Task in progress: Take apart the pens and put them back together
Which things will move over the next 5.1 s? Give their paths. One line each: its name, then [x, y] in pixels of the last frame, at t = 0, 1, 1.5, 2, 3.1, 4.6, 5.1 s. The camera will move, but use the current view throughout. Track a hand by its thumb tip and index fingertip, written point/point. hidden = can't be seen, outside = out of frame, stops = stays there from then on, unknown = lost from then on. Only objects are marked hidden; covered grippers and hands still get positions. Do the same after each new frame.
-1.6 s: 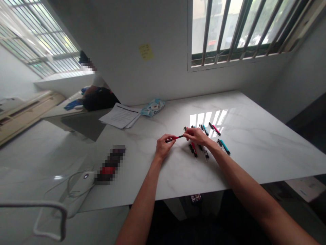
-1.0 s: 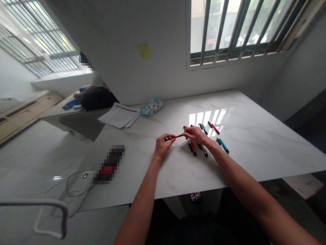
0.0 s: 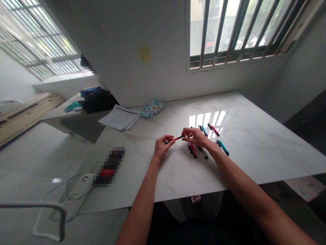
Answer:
red pen with black grip: [175, 139] [176, 135] [174, 134] [168, 137] [158, 137] stops
left hand: [176, 141]/[174, 138] [173, 137]/[173, 133] [168, 134]/[171, 134] [168, 137]/[165, 137] [159, 139]/[159, 137] [159, 138]/[159, 135] [160, 138]/[160, 135]
right hand: [182, 139]/[182, 137] [183, 131]/[184, 133] [176, 139]/[177, 138] [173, 144]/[170, 143] [189, 132]/[183, 125] [185, 135]/[180, 126] [185, 135]/[180, 127]

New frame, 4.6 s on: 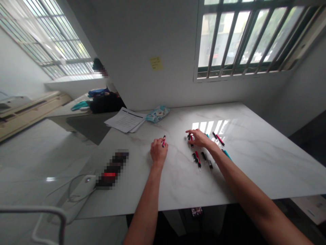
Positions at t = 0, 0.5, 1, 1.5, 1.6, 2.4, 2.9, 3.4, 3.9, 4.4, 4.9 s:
black pen grip section: [188, 137] [188, 137] [189, 137] [180, 138] [177, 140] [176, 143] [177, 144] [178, 144] [179, 145] [179, 145] [175, 140]
left hand: [164, 143]/[165, 140] [165, 143]/[165, 140] [166, 143]/[167, 140] [177, 141]/[176, 138] [179, 142]/[176, 139] [179, 144]/[179, 142] [180, 145]/[180, 143] [180, 146]/[180, 144] [182, 146]/[182, 144] [182, 146]/[181, 144] [176, 141]/[177, 140]
right hand: [190, 141]/[186, 132] [190, 141]/[185, 133] [190, 141]/[186, 133] [183, 142]/[176, 133] [180, 145]/[173, 135] [183, 140]/[183, 136] [182, 143]/[182, 140] [183, 144]/[182, 143] [184, 144]/[184, 146] [184, 144]/[185, 147] [182, 142]/[181, 142]

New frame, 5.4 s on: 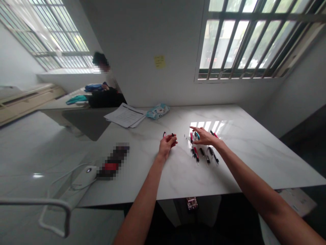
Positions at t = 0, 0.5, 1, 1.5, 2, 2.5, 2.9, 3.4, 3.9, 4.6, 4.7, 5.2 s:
red pen barrel: [192, 137] [192, 137] [192, 137] [192, 137] [191, 139] [193, 140] [193, 140] [193, 139] [185, 136] [176, 139] [177, 139] [179, 143]
left hand: [177, 137]/[176, 135] [178, 137]/[176, 136] [177, 137]/[176, 136] [177, 137]/[176, 136] [178, 137]/[176, 136] [178, 138]/[177, 136] [179, 138]/[177, 137] [179, 138]/[177, 136] [180, 138]/[179, 137] [178, 137]/[176, 135] [179, 138]/[177, 135] [182, 141]/[181, 139]
right hand: [194, 143]/[190, 127] [193, 139]/[188, 127] [195, 135]/[186, 128] [193, 139]/[186, 128] [191, 146]/[186, 130] [189, 146]/[184, 130] [195, 146]/[188, 133] [194, 145]/[188, 134] [186, 143]/[180, 128] [186, 138]/[187, 136] [186, 137]/[186, 136] [186, 134]/[183, 133]

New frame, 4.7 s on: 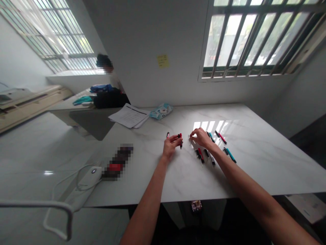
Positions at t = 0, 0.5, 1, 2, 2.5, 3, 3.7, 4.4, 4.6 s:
black pen grip section: [178, 135] [182, 139] [184, 140] [181, 137] [180, 136] [183, 139] [181, 137] [181, 136] [184, 138]
thin pen ink refill: hidden hidden hidden hidden [195, 132] [196, 128] [183, 130] [185, 130] [188, 133]
right hand: [190, 137]/[190, 137] [190, 134]/[187, 134] [188, 138]/[188, 138] [190, 142]/[187, 144] [194, 130]/[191, 130] [192, 131]/[190, 130] [189, 136]/[186, 132] [193, 137]/[188, 138] [195, 136]/[192, 135]

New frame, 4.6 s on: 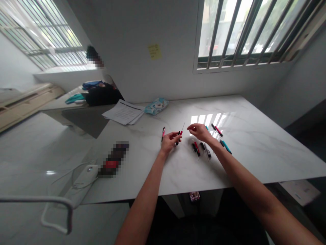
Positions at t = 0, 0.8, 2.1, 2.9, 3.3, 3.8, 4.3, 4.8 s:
black pen grip section: [179, 133] [182, 136] hidden hidden hidden [183, 135] [185, 131] [195, 123]
red pen barrel: [180, 137] [182, 140] [182, 141] [181, 141] [181, 141] [182, 140] [182, 140] [172, 134]
left hand: [182, 136]/[181, 134] [185, 139]/[184, 137] [186, 140]/[185, 138] [186, 141]/[184, 137] [186, 140]/[183, 136] [185, 140]/[182, 137] [185, 139]/[182, 136] [175, 134]/[175, 132]
right hand: [190, 130]/[187, 130] [194, 125]/[194, 122] [186, 135]/[186, 135] [184, 138]/[183, 137] [184, 138]/[183, 137] [186, 133]/[186, 133] [188, 129]/[187, 127] [196, 124]/[192, 121]

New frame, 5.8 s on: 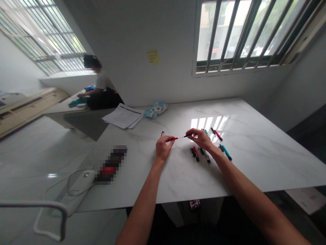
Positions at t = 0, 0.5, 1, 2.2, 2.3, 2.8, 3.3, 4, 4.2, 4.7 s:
black pen grip section: [188, 135] [184, 139] hidden hidden hidden [184, 140] stops
red pen barrel: [172, 140] [176, 141] [178, 142] stops
left hand: [175, 140]/[176, 139] [178, 142]/[179, 140] [180, 142]/[181, 141] [184, 143]/[185, 142] stops
right hand: [188, 137]/[186, 135] [184, 139]/[183, 139] [185, 142]/[184, 140] [184, 138]/[183, 140] [184, 140]/[184, 139] [186, 138]/[189, 143] stops

